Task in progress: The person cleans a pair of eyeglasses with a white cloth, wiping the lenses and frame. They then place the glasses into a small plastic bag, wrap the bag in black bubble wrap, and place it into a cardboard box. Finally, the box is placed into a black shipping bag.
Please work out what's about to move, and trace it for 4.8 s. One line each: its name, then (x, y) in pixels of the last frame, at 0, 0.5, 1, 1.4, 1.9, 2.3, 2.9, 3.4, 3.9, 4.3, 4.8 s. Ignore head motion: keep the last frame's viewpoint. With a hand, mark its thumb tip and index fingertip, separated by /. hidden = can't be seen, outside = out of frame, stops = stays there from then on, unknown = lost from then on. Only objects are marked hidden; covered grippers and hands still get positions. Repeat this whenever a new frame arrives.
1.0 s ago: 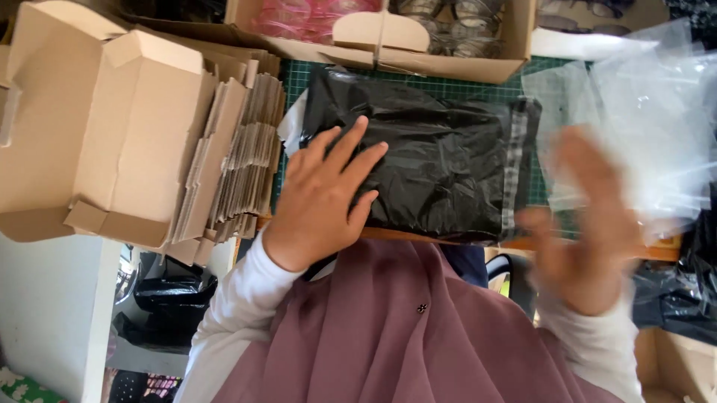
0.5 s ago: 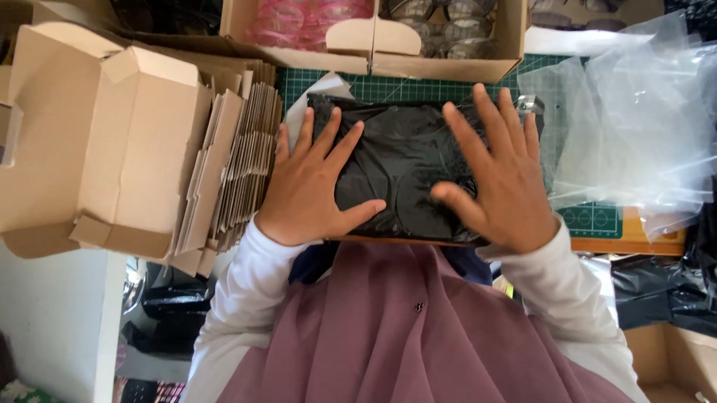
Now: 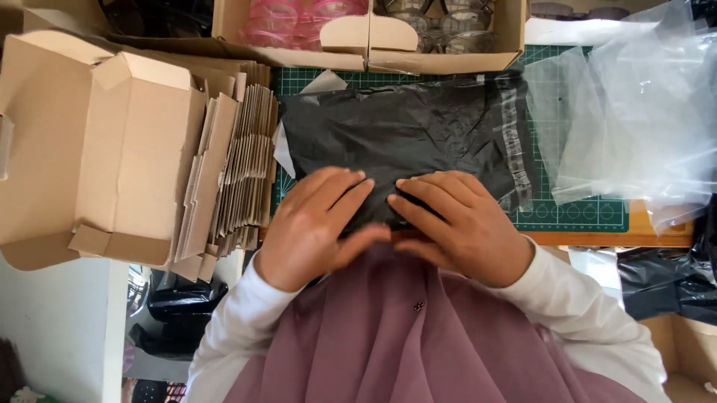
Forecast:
black plastic shipping bag package: (406, 151) (405, 162) (418, 174) (415, 171) (421, 175) (432, 173) (418, 179) (501, 180) (619, 231) outside (678, 323)
left hand: (394, 232)/(370, 184) (350, 258)/(377, 197) (361, 228)/(344, 168) (341, 174)/(332, 149) (398, 207)/(393, 146) (397, 215)/(394, 144) (400, 230)/(376, 131) (482, 234)/(458, 146) (534, 309)/(567, 217) (556, 331)/(597, 306) (596, 286)/(648, 265)
right hand: (389, 244)/(392, 201) (417, 237)/(405, 215) (465, 205)/(454, 161) (492, 165)/(480, 115) (474, 162)/(467, 121) (602, 117)/(631, 94) (499, 163)/(475, 141) (528, 195)/(581, 152) (574, 263)/(651, 226) outside (702, 330)/(713, 344)

